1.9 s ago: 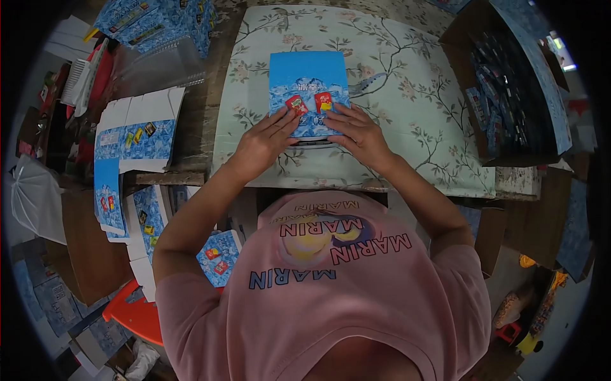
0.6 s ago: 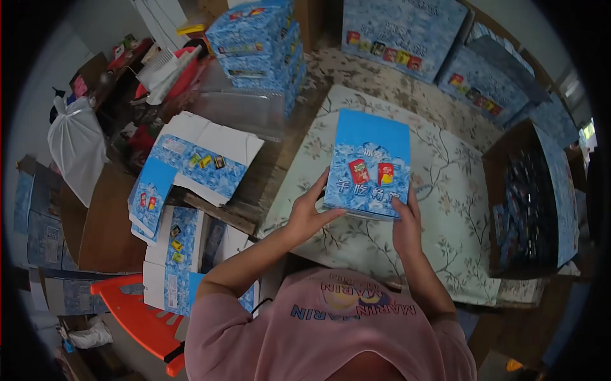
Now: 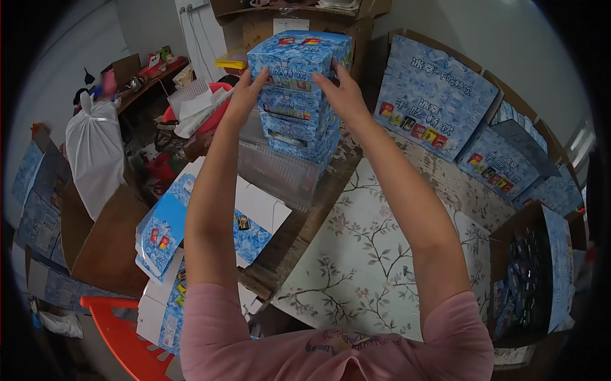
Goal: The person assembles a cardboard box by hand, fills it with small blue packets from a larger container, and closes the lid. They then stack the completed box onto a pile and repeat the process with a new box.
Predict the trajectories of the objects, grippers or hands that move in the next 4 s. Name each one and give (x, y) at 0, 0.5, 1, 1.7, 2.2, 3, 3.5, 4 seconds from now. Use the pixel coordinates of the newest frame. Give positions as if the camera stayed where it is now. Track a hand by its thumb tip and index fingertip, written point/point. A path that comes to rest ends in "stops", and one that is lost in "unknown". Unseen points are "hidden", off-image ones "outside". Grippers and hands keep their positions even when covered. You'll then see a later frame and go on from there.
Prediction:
blue folding box with white interior: (239, 224) (239, 224) (229, 231) (430, 243) (413, 274) (398, 259) (404, 270) (410, 273)
left hand: (267, 67)/(266, 66) (264, 128)/(237, 112) (225, 229)/(218, 225) (459, 238)/(471, 213) (397, 283)/(408, 270) (369, 247)/(370, 228) (375, 265)/(372, 245) (374, 267)/(383, 241)
right hand: (312, 75)/(331, 58) (348, 152)/(355, 126) (396, 289)/(397, 278) (448, 253)/(442, 259) (442, 314)/(444, 316) (402, 282)/(408, 280) (454, 292)/(467, 278) (413, 262)/(409, 258)

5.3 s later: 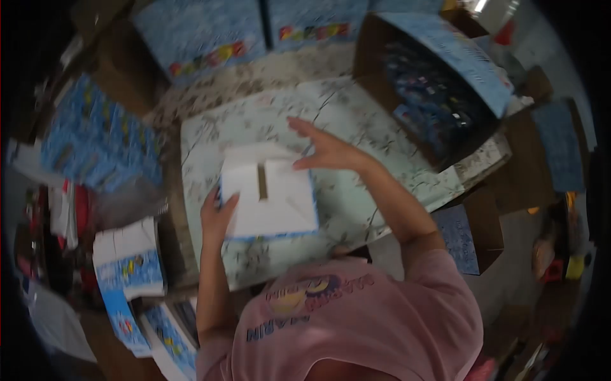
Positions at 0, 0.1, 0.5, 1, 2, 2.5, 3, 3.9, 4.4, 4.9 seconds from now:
blue folding box with white interior: (269, 195) (270, 199) (278, 207) (277, 210) (222, 155) stops
clear plastic tray: (127, 204) (127, 204) (127, 204) (127, 204) (127, 204) (126, 205) (126, 207) (127, 205) (125, 204) (123, 161)
left hand: (235, 196)/(222, 186) (235, 192)/(213, 180) (246, 194)/(241, 188) (229, 191)/(243, 193) (138, 180)/(147, 186) (147, 201)/(143, 202) (146, 202)/(144, 201) (147, 202)/(145, 199) (144, 203)/(144, 205) (175, 203)/(174, 205)
right hand: (295, 166)/(290, 119) (290, 179)/(278, 141) (271, 167)/(266, 167) (276, 204)/(262, 169) (322, 181)/(321, 170) stops

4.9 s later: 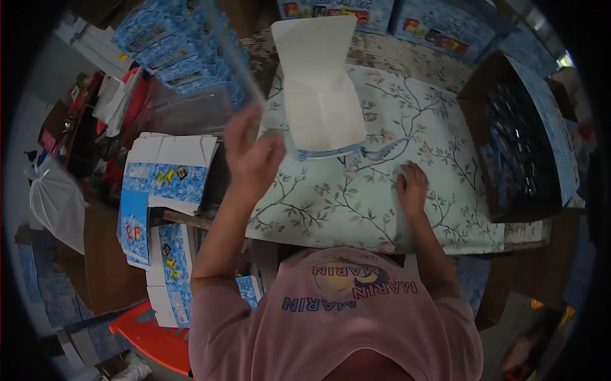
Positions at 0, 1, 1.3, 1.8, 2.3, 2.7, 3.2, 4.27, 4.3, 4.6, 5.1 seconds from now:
large blue carton of packets: (520, 138) (525, 143) (528, 150) (516, 164) stops
bunch of small blue packets: hidden hidden hidden hidden hidden hidden (499, 156) (439, 182) (438, 181) (426, 176) (393, 180)
left hand: (272, 131)/(270, 133) (357, 152)/(361, 141) (333, 163)/(337, 154) (385, 167)/(389, 160) (389, 203)/(396, 195) (369, 213)/(374, 205) (386, 213)/(390, 206) (422, 210)/(436, 195) (420, 209)/(434, 194) (410, 200)/(423, 181) (386, 186)/(373, 156)
right hand: (402, 177)/(405, 167) (560, 160)/(552, 151) (562, 171)/(554, 162) (552, 162)/(545, 150) (560, 102)/(563, 94) (499, 160)/(510, 147) (494, 166)/(496, 158) (493, 168)/(498, 176) (497, 172)/(499, 180) (491, 187)/(488, 186) (398, 195)/(405, 185)

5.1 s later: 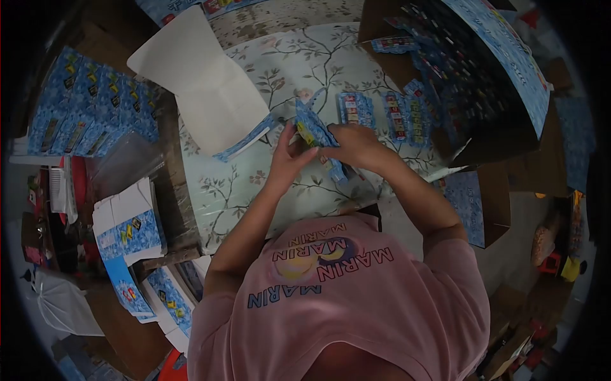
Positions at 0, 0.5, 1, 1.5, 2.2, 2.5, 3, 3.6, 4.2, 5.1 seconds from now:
bunch of small blue packets: (319, 138) (316, 162) (330, 177) (335, 166) (347, 163) (343, 164) (339, 162) (317, 158) (314, 153) (308, 156)
left hand: (312, 148)/(290, 123) (311, 163)/(289, 110) (315, 186)/(317, 139) (321, 178)/(320, 135) (327, 179)/(336, 133) (330, 181)/(334, 138) (330, 186)/(329, 132) (317, 184)/(305, 125) (319, 182)/(308, 129) (306, 177)/(290, 133)
right hand: (329, 152)/(335, 137) (330, 171)/(328, 139) (347, 151)/(349, 147) (331, 112)/(334, 100) (384, 116)/(397, 104) (377, 111)/(381, 99) (351, 138)/(355, 126) (333, 176)/(336, 129) (301, 153)/(297, 112) (336, 179)/(321, 129)

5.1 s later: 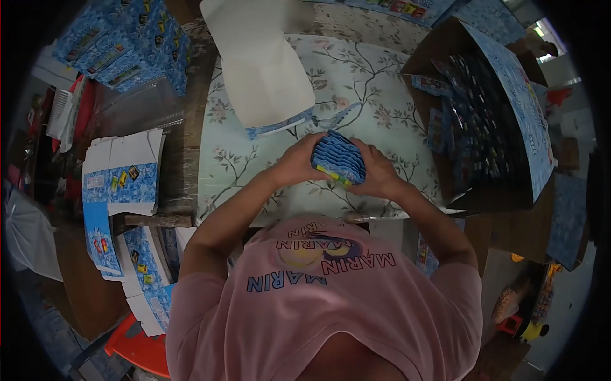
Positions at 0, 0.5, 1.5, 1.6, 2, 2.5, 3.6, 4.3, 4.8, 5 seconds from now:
blue folding box with white interior: (266, 81) (266, 81) (265, 78) (264, 75) (273, 82) (276, 84) (246, 92) stops
bunch of small blue packets: (338, 159) (250, 64) (260, 96) (265, 99) (276, 112) (275, 111) (250, 120) stops
left hand: (327, 178)/(324, 133) (246, 93)/(227, 48) (237, 110)/(221, 82) (238, 108)/(220, 88) (237, 105)/(229, 90) (240, 103)/(231, 94) (230, 111)/(225, 91) (296, 151)/(299, 135) (311, 157)/(316, 143) (309, 159)/(313, 144)
right hand: (353, 189)/(354, 139) (279, 88)/(262, 39) (259, 111)/(255, 91) (247, 94)/(252, 80) (248, 93)/(260, 97) (255, 84)/(269, 93) (456, 144)/(449, 140) (453, 88)/(443, 84) (462, 89)/(451, 77) (423, 42)/(414, 36)

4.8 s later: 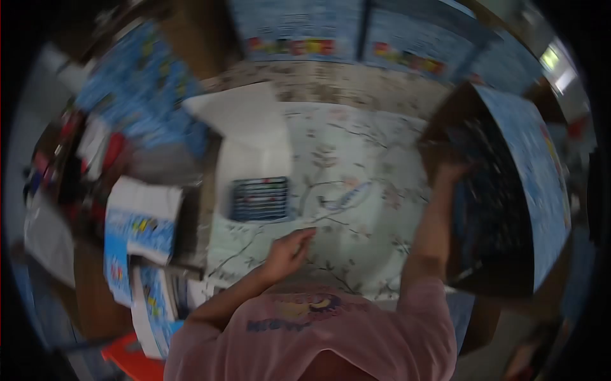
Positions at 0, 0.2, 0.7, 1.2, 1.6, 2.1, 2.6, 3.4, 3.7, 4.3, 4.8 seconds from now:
bunch of small blue packets: (442, 153) (441, 155) (438, 159) (327, 241) (341, 239) (324, 260) (328, 208) (256, 174) stops
left hand: (308, 244)/(314, 231) (306, 245)/(311, 231) (299, 251)/(305, 236) (315, 255)/(298, 214) (310, 253)/(310, 239) (316, 269)/(300, 225) (280, 223)/(274, 202) (261, 196)/(253, 181) (257, 205)/(257, 190) outside outside/(249, 357)
right hand: (478, 157)/(468, 144) (438, 111)/(429, 102) (443, 164)/(434, 158) (355, 256)/(347, 229) (365, 256)/(362, 231) (337, 273)/(339, 248) (326, 235)/(337, 209) (232, 168)/(250, 166) (358, 178)/(362, 167) (470, 179)/(462, 174) (479, 132)/(473, 122)

